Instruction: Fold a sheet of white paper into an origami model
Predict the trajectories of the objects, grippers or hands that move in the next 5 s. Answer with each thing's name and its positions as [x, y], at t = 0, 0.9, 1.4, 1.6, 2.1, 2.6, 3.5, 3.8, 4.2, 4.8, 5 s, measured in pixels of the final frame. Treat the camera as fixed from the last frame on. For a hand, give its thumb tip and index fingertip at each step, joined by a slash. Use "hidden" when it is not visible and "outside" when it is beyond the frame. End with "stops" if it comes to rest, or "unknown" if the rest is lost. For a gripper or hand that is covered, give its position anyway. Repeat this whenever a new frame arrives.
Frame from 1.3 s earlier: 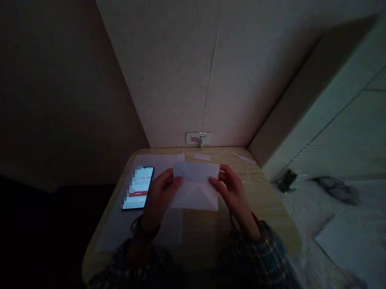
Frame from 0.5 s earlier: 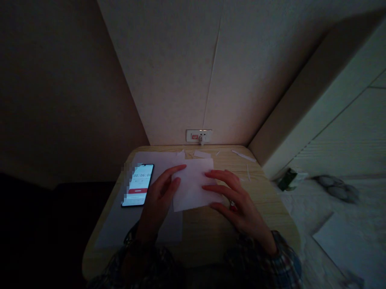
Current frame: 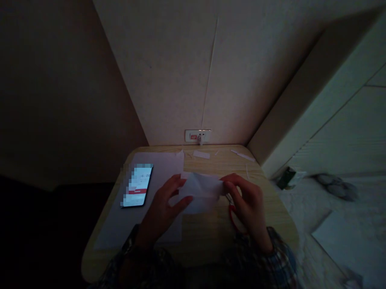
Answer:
creased white paper sheet: [200, 192] [199, 197] [199, 213] [205, 214] [207, 214] [206, 215] [210, 216] [208, 215] [218, 220] [207, 205] [209, 205]
left hand: [194, 193]/[192, 183] [192, 185]/[191, 188] [190, 189]/[196, 192] [186, 194]/[196, 195] [194, 195]/[193, 193] [190, 193]/[198, 195] [186, 210]/[197, 199] [176, 202]/[190, 200] [177, 193]/[186, 195] [200, 196]/[197, 199] [207, 208]/[204, 198]
right hand: [223, 182]/[218, 190] [212, 187]/[218, 165] [216, 190]/[214, 188] [222, 191]/[215, 196] [225, 192]/[210, 195] [216, 194]/[215, 193] [221, 186]/[223, 193] [222, 188]/[224, 194] [229, 185]/[233, 195] [219, 190]/[222, 201] [218, 189]/[222, 200]

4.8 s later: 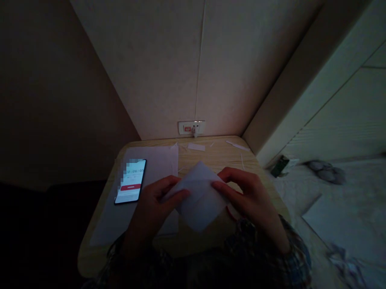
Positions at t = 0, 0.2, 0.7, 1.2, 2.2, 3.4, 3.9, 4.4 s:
creased white paper sheet: [199, 197] [201, 196] [203, 195] [203, 189] [193, 183] [199, 204] [196, 203] [196, 201]
left hand: [192, 188]/[188, 192] [200, 200]/[197, 190] [201, 199]/[195, 180] [196, 194]/[185, 168] [183, 182]/[172, 171] [196, 198]/[197, 196] [192, 194]/[191, 191] [195, 190]/[193, 187]
right hand: [211, 181]/[214, 192] [210, 180]/[214, 191] [210, 179]/[214, 186] [214, 175]/[222, 181] [206, 187]/[213, 191] [202, 175]/[206, 185] [204, 174]/[203, 182] [200, 178]/[205, 185]

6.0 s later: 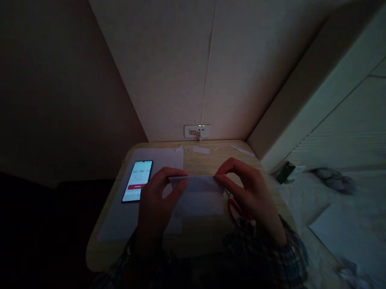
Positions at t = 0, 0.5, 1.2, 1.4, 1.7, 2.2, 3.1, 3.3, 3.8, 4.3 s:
creased white paper sheet: [198, 195] [205, 203] [195, 190] [190, 184] [190, 184] [195, 181] [201, 197] stops
left hand: [186, 180]/[185, 179] [181, 184]/[186, 189] [188, 176]/[187, 172] [180, 169]/[179, 167] [181, 169]/[179, 167] [181, 170]/[185, 173] [204, 193]/[201, 186] [204, 186]/[195, 183] [205, 186]/[203, 188] [203, 188]/[195, 181]
right hand: [212, 174]/[216, 181] [214, 184]/[221, 193] [221, 180]/[223, 163] [230, 186]/[230, 159] [221, 199]/[200, 196] [216, 196]/[209, 200] [214, 181]/[218, 163] [208, 182]/[213, 169] [210, 178]/[214, 183] [210, 178]/[211, 184]

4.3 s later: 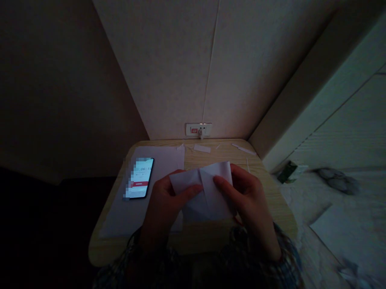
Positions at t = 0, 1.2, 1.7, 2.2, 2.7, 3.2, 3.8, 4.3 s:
creased white paper sheet: [203, 192] [202, 191] [204, 198] [206, 201] [205, 203] [201, 196] [198, 193] [197, 188]
left hand: [205, 186]/[196, 178] [199, 175]/[197, 181] [201, 182]/[198, 188] [201, 181]/[197, 186] [199, 179]/[197, 187] [190, 173]/[189, 179] [188, 179]/[184, 184] [182, 176]/[177, 182]
right hand: [212, 176]/[213, 182] [210, 182]/[217, 187] [218, 174]/[222, 182] [217, 174]/[221, 180] [218, 172]/[221, 184] [213, 175]/[211, 184] [212, 179]/[211, 187] [219, 172]/[219, 182]

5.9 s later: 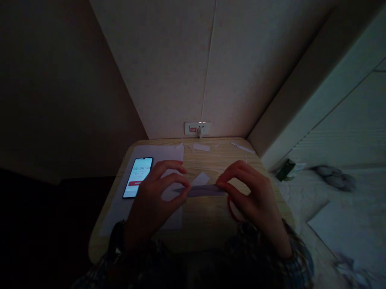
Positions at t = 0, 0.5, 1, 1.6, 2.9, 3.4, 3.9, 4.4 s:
creased white paper sheet: [202, 190] [202, 186] [201, 187] [194, 175] [209, 169] [211, 183] [201, 196] [211, 197]
left hand: [184, 183]/[187, 189] [183, 180]/[185, 181] [194, 180]/[198, 185] [172, 174]/[172, 178] [186, 182]/[180, 183] [191, 192]/[200, 183] [182, 180]/[185, 183] [195, 193]/[194, 173]
right hand: [215, 181]/[218, 189] [226, 173]/[229, 181] [204, 181]/[203, 183] [226, 171]/[228, 162] [228, 164]/[224, 175] [227, 160]/[225, 180] [225, 183]/[217, 173] [225, 172]/[225, 183]

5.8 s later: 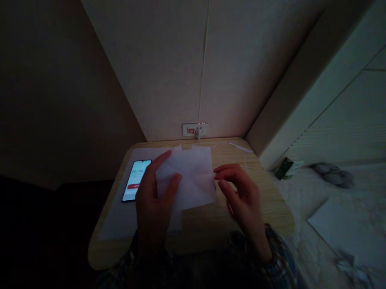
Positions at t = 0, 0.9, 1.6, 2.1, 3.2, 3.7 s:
creased white paper sheet: [189, 178] [197, 179] [199, 183] [199, 185] [203, 178] [203, 178]
left hand: [179, 172]/[169, 153] [189, 177]/[192, 167] [197, 184]/[201, 181] [198, 183]/[203, 182] [187, 177]/[179, 172] [190, 179]/[184, 178]
right hand: [217, 178]/[216, 181] [215, 179]/[215, 182] [210, 184]/[216, 184] [209, 186]/[217, 179] [218, 176]/[219, 182] [218, 177]/[220, 183]

